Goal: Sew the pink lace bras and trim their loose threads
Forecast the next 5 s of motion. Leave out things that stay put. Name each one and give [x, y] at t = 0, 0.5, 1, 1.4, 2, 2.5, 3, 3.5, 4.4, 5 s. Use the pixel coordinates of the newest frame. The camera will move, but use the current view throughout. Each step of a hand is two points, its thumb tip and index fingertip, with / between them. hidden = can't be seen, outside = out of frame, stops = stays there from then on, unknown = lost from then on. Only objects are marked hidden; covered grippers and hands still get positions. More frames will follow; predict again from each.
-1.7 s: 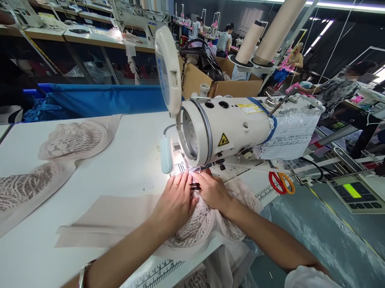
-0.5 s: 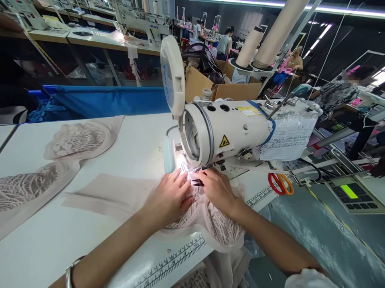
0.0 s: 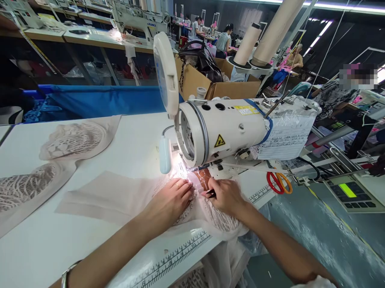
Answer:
pink lace bra: [196, 204] [193, 201] [191, 198] [192, 197] [194, 193] [195, 190] [192, 186] [192, 185] [192, 187] [195, 186]
small black and red thread snips: [211, 194] [203, 188] [204, 186] [203, 185] [210, 183] [213, 191] [205, 183] [204, 183] [203, 173] [208, 172]
left hand: [193, 198]/[192, 196] [192, 195]/[194, 196] [191, 196]/[191, 186] [190, 194]/[191, 182] [191, 192]/[190, 182] [191, 194]/[191, 184] [188, 189]/[188, 177] [175, 189]/[189, 183] [183, 184]/[187, 182] [189, 194]/[194, 179]
right hand: [204, 192]/[208, 190] [208, 187]/[192, 175] [208, 185]/[193, 176] [209, 183]/[193, 178] [206, 187]/[204, 175] [214, 179]/[199, 181] [209, 177]/[194, 177] [209, 181]/[194, 177] [199, 176]/[203, 174] [204, 171]/[207, 175]

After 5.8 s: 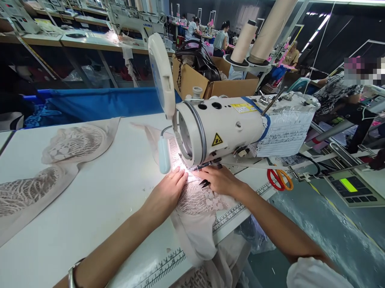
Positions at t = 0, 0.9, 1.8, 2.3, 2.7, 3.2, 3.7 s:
pink lace bra: [189, 186] [191, 194] [176, 191] [173, 185] [172, 180] [170, 173] [166, 170]
small black and red thread snips: [205, 183] [208, 187] [207, 189] [208, 189] [207, 190] [206, 190] [209, 191]
left hand: [175, 185]/[187, 175] [191, 189]/[196, 187] [182, 185]/[192, 183] [182, 184]/[189, 183] [177, 183]/[188, 179] [185, 183]/[186, 176] [180, 189]/[195, 182]
right hand: [209, 179]/[192, 174] [207, 178]/[198, 183] [206, 178]/[193, 182] [206, 178]/[194, 182] [204, 179]/[193, 182] [205, 179]/[193, 182] [200, 182]/[196, 184]

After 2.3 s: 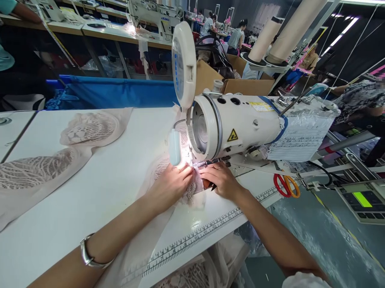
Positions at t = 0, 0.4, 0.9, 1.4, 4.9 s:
pink lace bra: [179, 178] [179, 173] [177, 166] [173, 163] [158, 146]
small black and red thread snips: [213, 186] [211, 187] [210, 186] [214, 188] [186, 217]
right hand: [211, 175]/[199, 177] [210, 175]/[199, 177] [210, 175]/[199, 177] [206, 178]/[201, 180] [178, 226]/[183, 229]

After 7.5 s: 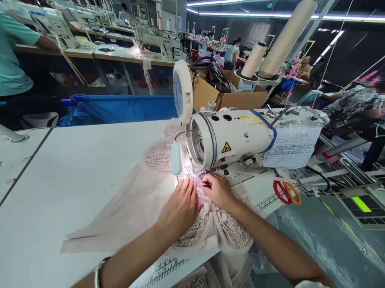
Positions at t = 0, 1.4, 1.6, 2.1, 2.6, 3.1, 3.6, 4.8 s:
pink lace bra: [208, 220] [207, 221] [209, 220] [208, 217] [203, 212] [204, 209] [203, 204] [206, 196]
small black and red thread snips: [206, 185] [201, 192] [201, 189] [203, 190] [211, 194] [214, 195] [209, 191] [211, 185]
left hand: [201, 200]/[196, 182] [201, 198]/[197, 180] [199, 198]/[197, 183] [187, 198]/[198, 192] [193, 198]/[194, 196] [199, 201]/[200, 195] [199, 202]/[200, 191] [196, 196]/[198, 185]
right hand: [204, 184]/[205, 186] [202, 184]/[195, 178] [205, 185]/[200, 182] [207, 183]/[198, 183] [210, 193]/[207, 194] [217, 195]/[206, 185] [214, 190]/[199, 180] [212, 181]/[204, 180]

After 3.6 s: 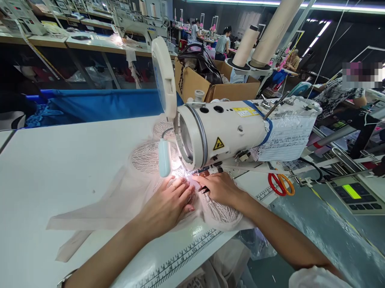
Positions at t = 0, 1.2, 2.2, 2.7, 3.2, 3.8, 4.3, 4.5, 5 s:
pink lace bra: [148, 155] [148, 155] [148, 155] [148, 155] [114, 152] [56, 154] [86, 263] outside outside
pink lace bra: [197, 205] [200, 195] [197, 191] [196, 189] stops
small black and red thread snips: [204, 190] [206, 183] [208, 186] [211, 179] [191, 240] [134, 179] [163, 201] [178, 220] [219, 272]
left hand: [193, 202]/[194, 190] [190, 197]/[191, 184] [187, 194]/[190, 183] [175, 175]/[177, 169] [66, 125]/[103, 130] outside unknown
right hand: [209, 188]/[193, 178] [206, 178]/[198, 178] [212, 181]/[195, 181] [209, 175]/[209, 172] [180, 235]/[179, 245] [135, 160]/[133, 169] [147, 196]/[144, 216] [155, 241]/[159, 248] [208, 282]/outside

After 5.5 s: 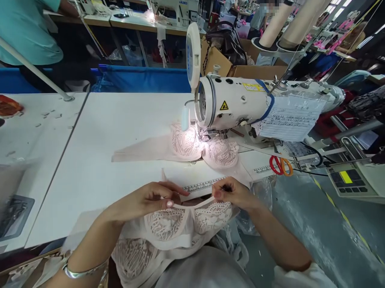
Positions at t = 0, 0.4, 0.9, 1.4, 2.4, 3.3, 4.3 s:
pink lace bra: [188, 222] [195, 225] [195, 232] [191, 241] [211, 221] [206, 212] [209, 214]
small black and red thread snips: [226, 189] [229, 180] [228, 181] [226, 220] [237, 212] [248, 194] [269, 192]
left hand: [175, 203]/[163, 216] [168, 197]/[153, 206] [164, 193]/[154, 207] [193, 183]/[180, 194] [200, 207]/[200, 212] [183, 201]/[184, 202] [191, 208]/[191, 203]
right hand: [212, 194]/[226, 200] [223, 185]/[229, 191] [221, 186]/[229, 192] [221, 232]/[223, 232] [225, 211]/[231, 216] [233, 195]/[231, 197] [248, 198]/[248, 199]

